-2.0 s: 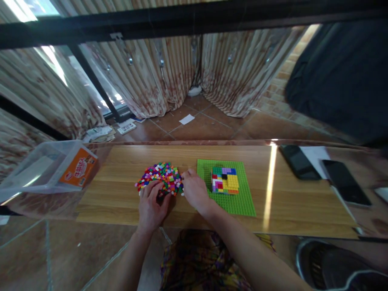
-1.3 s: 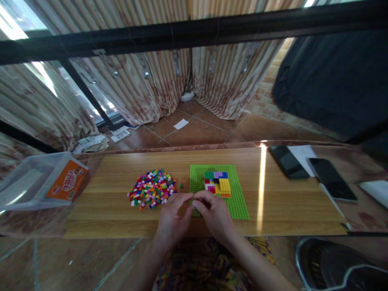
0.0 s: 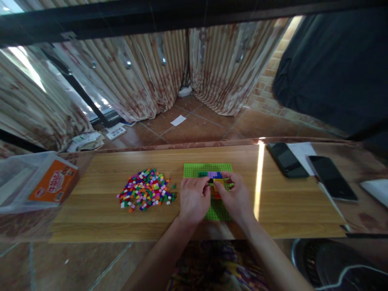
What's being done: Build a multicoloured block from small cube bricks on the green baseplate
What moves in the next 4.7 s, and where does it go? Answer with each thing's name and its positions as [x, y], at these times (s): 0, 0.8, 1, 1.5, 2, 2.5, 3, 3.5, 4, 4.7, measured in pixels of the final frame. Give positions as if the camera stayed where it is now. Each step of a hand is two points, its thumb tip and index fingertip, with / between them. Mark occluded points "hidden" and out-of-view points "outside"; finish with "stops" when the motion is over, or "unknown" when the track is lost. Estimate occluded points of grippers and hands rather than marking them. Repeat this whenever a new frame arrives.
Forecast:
small yellow brick: hidden hidden hidden hidden hidden hidden [206, 201] [210, 192] [210, 188] hidden
left hand: [207, 187]/[211, 180] [209, 189]/[210, 173] [196, 191]/[194, 176] [156, 179]/[162, 174] [160, 180]/[163, 180] [159, 180]/[163, 179] [203, 207]/[209, 205] [208, 197]/[212, 195] [204, 196]/[210, 188] [209, 203]/[212, 191]
right hand: [217, 181]/[221, 174] [214, 181]/[219, 172] [220, 182]/[226, 175] [226, 196]/[230, 190] [227, 198]/[229, 193] [228, 198]/[229, 195] [213, 211]/[207, 203] [215, 196]/[210, 194] [215, 186]/[214, 186] [214, 185]/[215, 183]

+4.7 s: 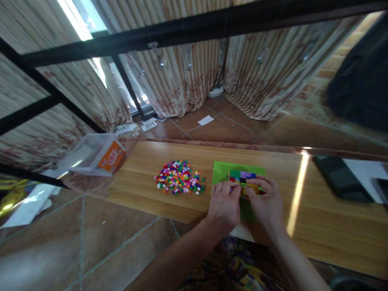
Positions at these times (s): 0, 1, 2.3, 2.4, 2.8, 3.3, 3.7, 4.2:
small lime green brick: hidden hidden [196, 196] [191, 196] [184, 196] [188, 193] [206, 196] [237, 198]
left hand: [239, 200]/[242, 190] [185, 178]/[188, 177] [198, 195]/[200, 201] [192, 195]/[195, 201] [185, 193]/[188, 202] [189, 190]/[192, 196] [207, 195]/[208, 200] [237, 194]/[236, 210]
right hand: [246, 184]/[246, 182] [253, 192]/[253, 191] [198, 198]/[196, 196] [193, 198]/[191, 198] [199, 185]/[195, 185] [196, 179]/[191, 175] [207, 200]/[203, 195] [239, 203]/[234, 200]

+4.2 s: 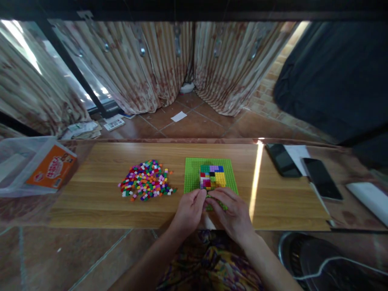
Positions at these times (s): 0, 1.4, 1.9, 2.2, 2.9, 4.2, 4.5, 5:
small lime green brick: [207, 193] [213, 181] stops
small lime green brick: hidden hidden hidden hidden hidden hidden [141, 187] [166, 211]
left hand: [206, 190]/[207, 205] [211, 195]/[212, 183] [199, 196]/[200, 182] [160, 196]/[161, 188] [144, 167]/[147, 163] [147, 169]/[151, 167] [155, 183]/[155, 180] [171, 212]/[169, 201]
right hand: [209, 198]/[204, 196] [217, 182]/[222, 169] [228, 178]/[231, 171] [233, 182]/[234, 177] [229, 188]/[229, 184] [227, 187]/[226, 184] [219, 191]/[219, 185] [170, 210]/[167, 211]

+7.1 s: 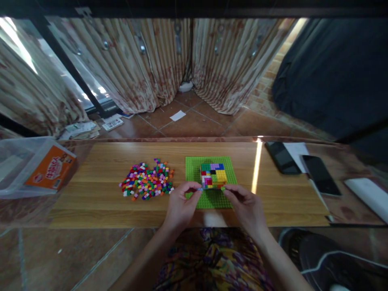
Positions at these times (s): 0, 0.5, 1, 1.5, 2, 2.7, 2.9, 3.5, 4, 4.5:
small lime green brick: [222, 188] [214, 185] [215, 183] stops
left hand: [200, 191]/[202, 189] [204, 190]/[208, 187] [207, 200]/[213, 184] [208, 201]/[214, 183] [208, 204]/[208, 191] [208, 193]/[212, 181] [209, 195]/[214, 183] [211, 197]/[215, 183] [155, 182]/[157, 174] [158, 167]/[163, 166]
right hand: [226, 191]/[223, 189] [218, 184]/[213, 184] [219, 184]/[214, 184] [220, 192]/[211, 183] [221, 202]/[215, 195] [225, 183]/[220, 183] [223, 183]/[218, 182] [225, 194]/[219, 183] [221, 205]/[217, 190] [222, 209]/[217, 203]

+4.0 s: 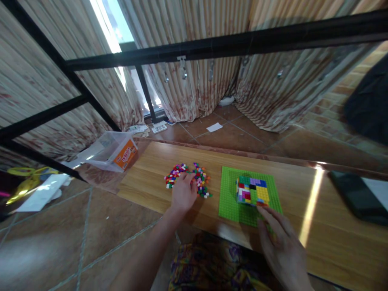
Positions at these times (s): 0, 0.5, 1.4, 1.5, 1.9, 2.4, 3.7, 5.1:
small light blue brick: hidden hidden [257, 215] [262, 215] [275, 204] [264, 199] stops
left hand: [193, 182]/[196, 175] [197, 170]/[200, 169] [255, 217]/[257, 217] [260, 216]/[261, 216] [249, 206]/[252, 199] [251, 211]/[252, 197] [191, 195]/[193, 194] [201, 186]/[202, 184]
right hand: [261, 223]/[257, 206] [260, 229]/[255, 221] [262, 220]/[257, 214] [266, 220]/[261, 214] [280, 208]/[274, 206] [267, 199]/[268, 199] [279, 208]/[281, 211] [272, 210]/[272, 209]

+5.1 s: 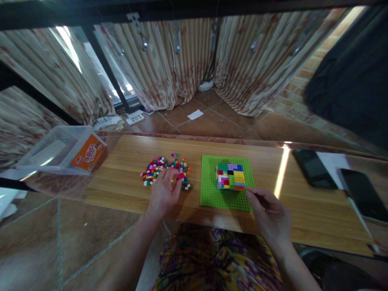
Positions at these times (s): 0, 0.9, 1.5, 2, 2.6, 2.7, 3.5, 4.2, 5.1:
small pink brick: [181, 175] [208, 200] [183, 191] [187, 192] [195, 186] [197, 185] [213, 191] [256, 195] [257, 192]
small red brick: hidden [202, 197] [192, 193] [185, 191] [175, 183] [175, 182] hidden hidden hidden
left hand: [180, 179]/[181, 177] [209, 198]/[207, 196] [184, 191]/[182, 187] [189, 196]/[187, 193] [175, 185]/[179, 183] [174, 183]/[179, 182] [212, 188]/[216, 190] [227, 171]/[229, 172] [222, 171]/[225, 170]
right hand: [247, 193]/[247, 191] [212, 198]/[208, 199] [191, 187]/[188, 183] [187, 192]/[186, 195] [196, 184]/[196, 183] [197, 184]/[197, 182] [215, 188]/[212, 190] [261, 194]/[254, 193] [263, 190]/[256, 189]

